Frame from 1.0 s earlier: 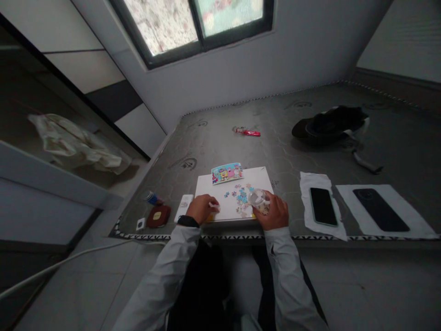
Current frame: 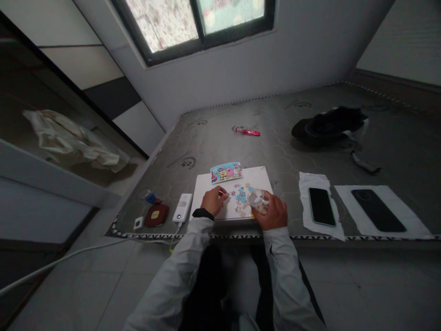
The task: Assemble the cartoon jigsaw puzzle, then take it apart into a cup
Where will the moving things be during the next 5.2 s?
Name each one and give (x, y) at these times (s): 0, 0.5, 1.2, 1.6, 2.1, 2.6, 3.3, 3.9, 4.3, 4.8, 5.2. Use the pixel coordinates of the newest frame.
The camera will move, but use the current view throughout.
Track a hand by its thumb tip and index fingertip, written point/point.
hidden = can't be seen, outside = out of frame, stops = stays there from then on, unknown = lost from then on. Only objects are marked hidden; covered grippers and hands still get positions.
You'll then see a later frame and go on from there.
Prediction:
clear plastic cup: (259, 201) (259, 201) (266, 199) (266, 199) (264, 199) (267, 199) (273, 198) (273, 198) (273, 198) (272, 198) (269, 199)
left hand: (228, 195)/(227, 195) (247, 192)/(251, 190) (236, 188)/(236, 186) (242, 191)/(241, 190) (259, 186)/(258, 185) (249, 182)/(249, 179) (245, 190)/(246, 187) (249, 191)/(251, 188) (250, 192)/(255, 188) (251, 197)/(251, 194) (261, 190)/(260, 187)
right hand: (253, 204)/(261, 192) (253, 204)/(261, 192) (258, 203)/(269, 191) (258, 202)/(269, 192) (257, 203)/(268, 191) (257, 202)/(270, 191) (263, 201)/(277, 191) (263, 200)/(277, 191) (263, 201)/(277, 191) (263, 201)/(275, 191) (261, 201)/(272, 191)

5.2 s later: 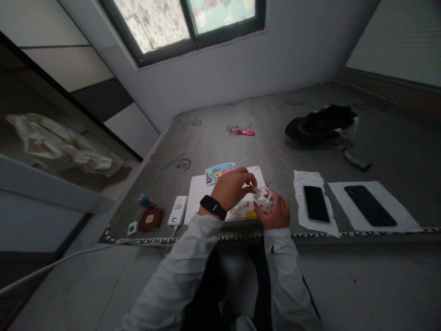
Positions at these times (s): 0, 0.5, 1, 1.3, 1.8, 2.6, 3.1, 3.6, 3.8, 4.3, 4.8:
clear plastic cup: (263, 200) (262, 199) (262, 199) (263, 199) (262, 199) (260, 201) (260, 199) (286, 198) (280, 198) (269, 200) (261, 202)
left hand: (255, 190)/(254, 187) (237, 201)/(233, 192) (229, 211)/(229, 204) (227, 210)/(228, 207) (233, 213)/(235, 208) (251, 194)/(255, 192) (229, 191)/(229, 189) (235, 206)/(231, 196) (233, 203)/(231, 197) (231, 201)/(230, 201) (229, 192)/(230, 190)
right hand: (255, 202)/(267, 191) (255, 202)/(266, 191) (255, 202)/(266, 191) (255, 202)/(266, 191) (254, 201)/(266, 191) (251, 203)/(263, 191) (253, 203)/(263, 192) (270, 200)/(287, 191) (267, 201)/(282, 192) (260, 202)/(271, 192) (254, 204)/(264, 192)

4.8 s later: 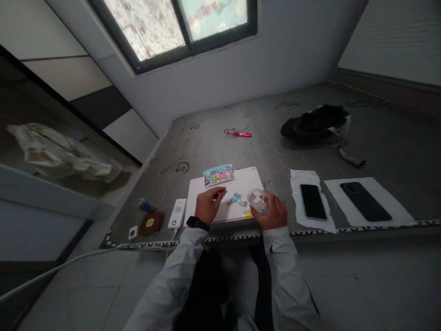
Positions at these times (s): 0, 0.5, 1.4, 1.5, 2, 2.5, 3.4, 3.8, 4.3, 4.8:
clear plastic cup: (258, 201) (254, 202) (259, 200) (259, 200) (259, 201) (260, 200) (265, 199) (263, 200) (272, 198) (268, 201)
green puzzle piece: (237, 196) (237, 196) (237, 196) (237, 196) (237, 196) (237, 196) (249, 194) (257, 192) hidden hidden
dark patterned puzzle piece: (224, 191) (240, 191) hidden hidden hidden hidden hidden hidden hidden hidden
cartoon puzzle piece: hidden hidden hidden hidden hidden hidden hidden hidden (259, 204) (263, 191)
left hand: (227, 193)/(228, 191) (238, 193)/(242, 190) (233, 203)/(232, 198) (232, 204)/(231, 199) (240, 193)/(238, 192) (239, 190)/(240, 188) (248, 194)/(247, 194) (253, 191)/(257, 189) (258, 207)/(258, 204) (258, 193)/(258, 192)
right hand: (252, 203)/(261, 192) (249, 206)/(256, 193) (254, 203)/(262, 192) (255, 203)/(262, 193) (254, 204)/(261, 193) (254, 203)/(262, 192) (259, 202)/(269, 191) (257, 202)/(266, 192) (264, 200)/(277, 190) (262, 202)/(270, 191)

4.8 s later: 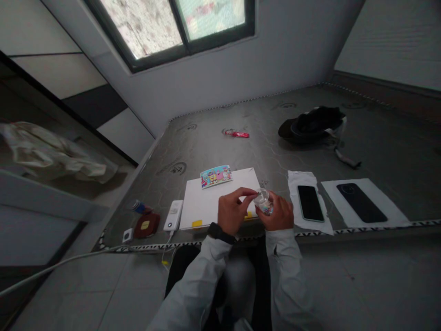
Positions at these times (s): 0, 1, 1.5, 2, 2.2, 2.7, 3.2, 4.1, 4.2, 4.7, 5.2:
clear plastic cup: (264, 202) (256, 202) (256, 202) (255, 204) (257, 203) (257, 202) (257, 202) (256, 203) (256, 203) (254, 204) (211, 199)
pink and blue puzzle piece: (240, 205) (240, 205) (240, 205) (240, 205) (240, 205) (239, 206) (238, 206) (233, 196) (237, 192) hidden hidden
left hand: (254, 195)/(254, 194) (237, 212)/(237, 210) (230, 214)/(234, 214) (239, 195)/(242, 192) (239, 205)/(241, 201) (239, 206)/(239, 206) (232, 202)/(234, 201) (235, 197)/(235, 196) (238, 193)/(237, 192) (250, 205)/(243, 189) (219, 201)/(206, 189)
right hand: (258, 203)/(266, 192) (251, 205)/(260, 194) (251, 206)/(258, 194) (250, 206)/(257, 194) (252, 206)/(259, 193) (252, 205)/(259, 193) (251, 205)/(259, 194) (251, 205)/(259, 194) (250, 206)/(258, 194) (246, 207)/(254, 194) (237, 213)/(245, 191)

